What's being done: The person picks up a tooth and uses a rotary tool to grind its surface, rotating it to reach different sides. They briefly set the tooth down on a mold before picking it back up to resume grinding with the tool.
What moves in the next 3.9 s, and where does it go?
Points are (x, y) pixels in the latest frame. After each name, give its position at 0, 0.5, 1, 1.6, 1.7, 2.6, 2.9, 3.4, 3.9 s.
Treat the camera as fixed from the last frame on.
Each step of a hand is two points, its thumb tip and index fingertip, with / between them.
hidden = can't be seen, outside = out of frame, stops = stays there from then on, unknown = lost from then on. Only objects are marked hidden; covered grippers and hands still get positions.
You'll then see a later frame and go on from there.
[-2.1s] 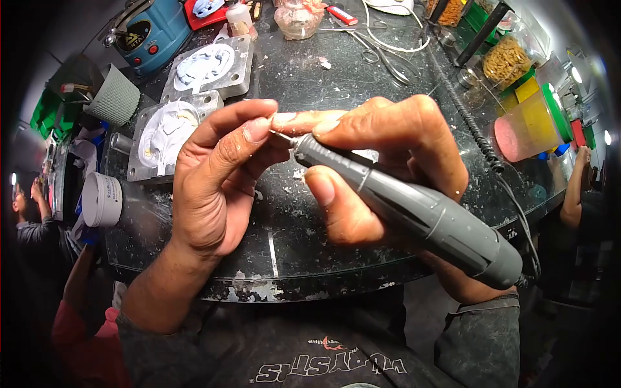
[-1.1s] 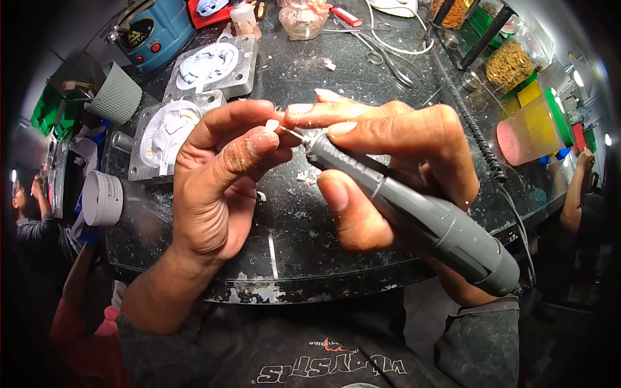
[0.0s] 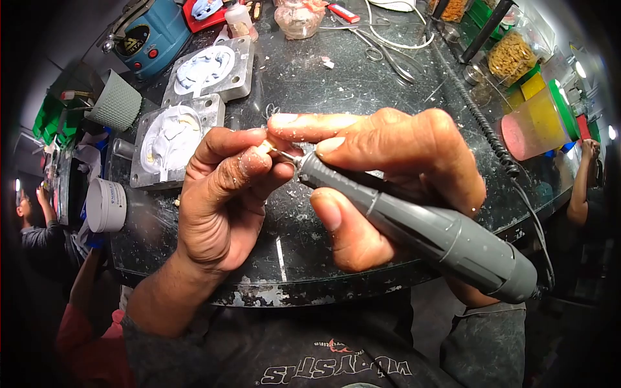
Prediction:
small ivory artificial tooth: (265, 146) (266, 148) (266, 149) (269, 150) (269, 149) (268, 144) (267, 141) (265, 128) (271, 140)
left hand: (242, 158)/(248, 126) (241, 159)/(245, 126) (245, 164)/(248, 127) (243, 163)/(244, 131) (243, 163)/(243, 128) (241, 158)/(247, 125) (241, 155)/(249, 119) (240, 137)/(261, 101) (256, 154)/(257, 112)
right hand: (313, 185)/(333, 155) (305, 203)/(338, 144) (305, 193)/(333, 156) (297, 196)/(321, 144) (304, 192)/(326, 147) (306, 191)/(324, 148) (311, 198)/(340, 139) (318, 174)/(337, 128) (315, 188)/(336, 138)

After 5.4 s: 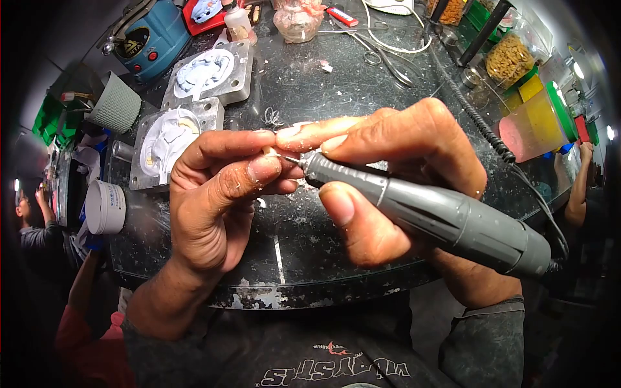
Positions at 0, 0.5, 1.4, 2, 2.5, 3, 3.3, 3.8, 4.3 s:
gray rotary tool: (427, 210) (425, 212) (424, 216) (419, 217) (423, 216) (433, 216) (435, 214) (436, 211) (439, 212)
right hand: (320, 185)/(342, 144) (325, 193)/(350, 136) (314, 211)/(348, 144) (318, 212)/(348, 144) (319, 205)/(349, 139) (328, 213)/(358, 141) (329, 203)/(354, 143) (332, 193)/(355, 141) (336, 198)/(363, 136)

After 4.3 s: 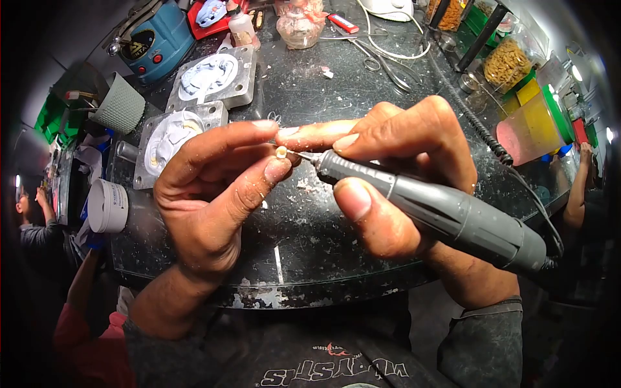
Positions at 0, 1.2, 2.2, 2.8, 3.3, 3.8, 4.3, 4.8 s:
gray rotary tool: (432, 207) (422, 213) (406, 228) (408, 230) (408, 226) (402, 229) (400, 227) (406, 228)
small ivory artificial tooth: (281, 151) (273, 147) (268, 153) (263, 141) (266, 146) (264, 149) (265, 149) (263, 143)
left hand: (268, 169)/(257, 123) (258, 161)/(265, 123) (248, 158)/(259, 127) (234, 151)/(250, 113) (239, 155)/(254, 125) (238, 157)/(249, 127) (240, 156)/(251, 127) (232, 148)/(249, 121)
right hand: (335, 194)/(361, 137) (321, 190)/(351, 134) (310, 199)/(328, 156) (310, 193)/(328, 156) (306, 187)/(325, 150) (302, 192)/(318, 156) (304, 198)/(325, 142) (306, 191)/(322, 150)

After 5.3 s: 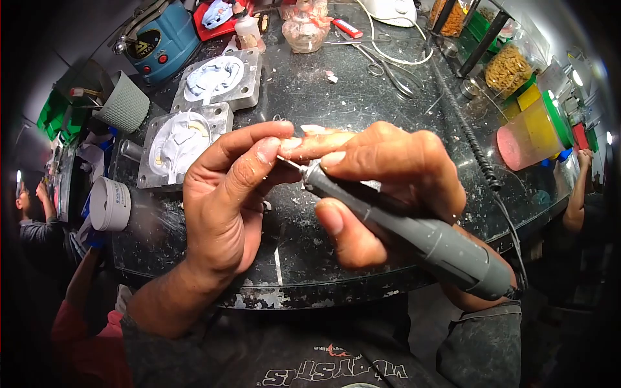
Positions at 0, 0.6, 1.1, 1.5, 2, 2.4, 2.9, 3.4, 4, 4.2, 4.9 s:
gray rotary tool: (408, 227) (425, 204) (421, 208) (420, 206) (428, 167) (435, 163) (427, 164) (435, 172) (421, 204) (422, 202) (420, 213)
small ivory artificial tooth: (278, 145) (281, 144) (281, 148) (276, 138) (186, 202) stops
small ivory artificial tooth: hidden hidden hidden hidden hidden hidden hidden hidden (302, 118) (303, 119) (293, 131)
left hand: (259, 147)/(277, 121) (269, 157)/(274, 113) (266, 165)/(267, 130) (255, 157)/(262, 121) (180, 219)/(175, 209) (132, 175)/(141, 197) (199, 137)/(200, 125) (223, 123)/(219, 115) (279, 126)/(296, 107) (278, 133)/(295, 117) (267, 134)/(281, 110)
right hand: (325, 205)/(345, 165) (332, 188)/(364, 134) (327, 187)/(349, 139) (336, 184)/(354, 137) (329, 131)/(347, 106) (331, 128)/(351, 100) (325, 133)/(344, 112) (336, 128)/(352, 102) (335, 158)/(354, 123) (338, 159)/(357, 124) (341, 174)/(375, 126)

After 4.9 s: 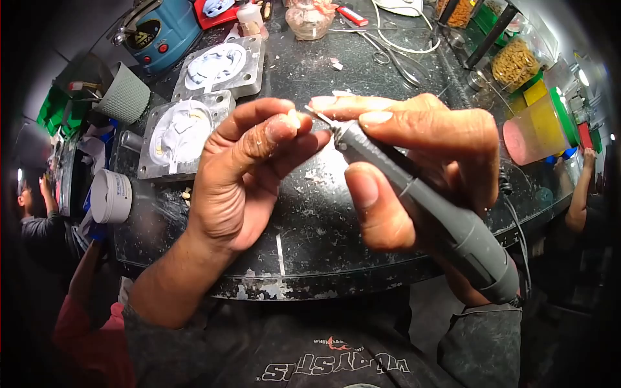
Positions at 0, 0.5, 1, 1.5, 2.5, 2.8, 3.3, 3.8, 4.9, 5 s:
small ivory artificial tooth: (293, 118) (297, 137) stops
left hand: (265, 121)/(281, 96) (271, 139)/(280, 112) (275, 139)/(284, 114) (275, 140)/(283, 117) (274, 141)/(279, 119) (277, 140)/(282, 117) (279, 140)/(281, 117) (281, 140)/(281, 118) stops
right hand: (344, 164)/(382, 112) (336, 170)/(363, 136) (333, 160)/(363, 137) (332, 153)/(361, 139) (338, 159)/(366, 145) (322, 182)/(351, 135) (336, 167)/(364, 127) (329, 166)/(358, 129) (341, 172)/(371, 132) (337, 173)/(366, 132)

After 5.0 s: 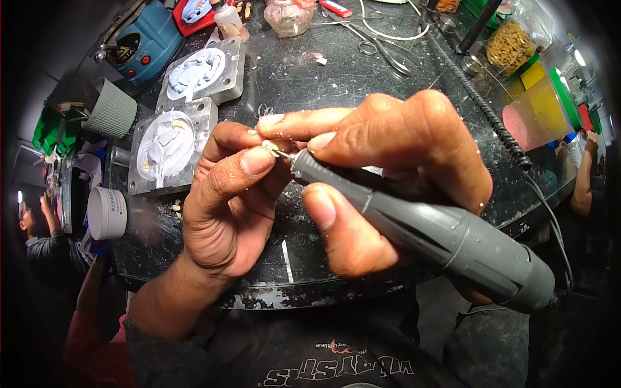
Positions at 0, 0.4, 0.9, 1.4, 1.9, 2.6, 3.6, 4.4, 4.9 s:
gray rotary tool: (424, 226) (422, 223) (422, 224) (408, 234) (411, 238) (404, 244) (422, 244) (418, 239) (418, 234)
small ivory artificial tooth: (270, 147) (269, 146) (269, 144) (267, 134) (264, 122) hidden hidden (253, 131) (255, 137)
left hand: (252, 151)/(255, 128) (245, 155)/(247, 130) (244, 154)/(245, 126) (249, 141)/(253, 111) (254, 148)/(260, 107) (243, 144)/(254, 105) (237, 166)/(231, 130) (229, 165)/(222, 132) (238, 166)/(221, 135)
right hand: (309, 183)/(336, 135) (299, 175)/(334, 153) (288, 169)/(331, 151) (312, 187)/(342, 134) (314, 178)/(340, 125) (305, 203)/(358, 130) (302, 204)/(330, 159) (292, 200)/(327, 153) (297, 188)/(326, 140)

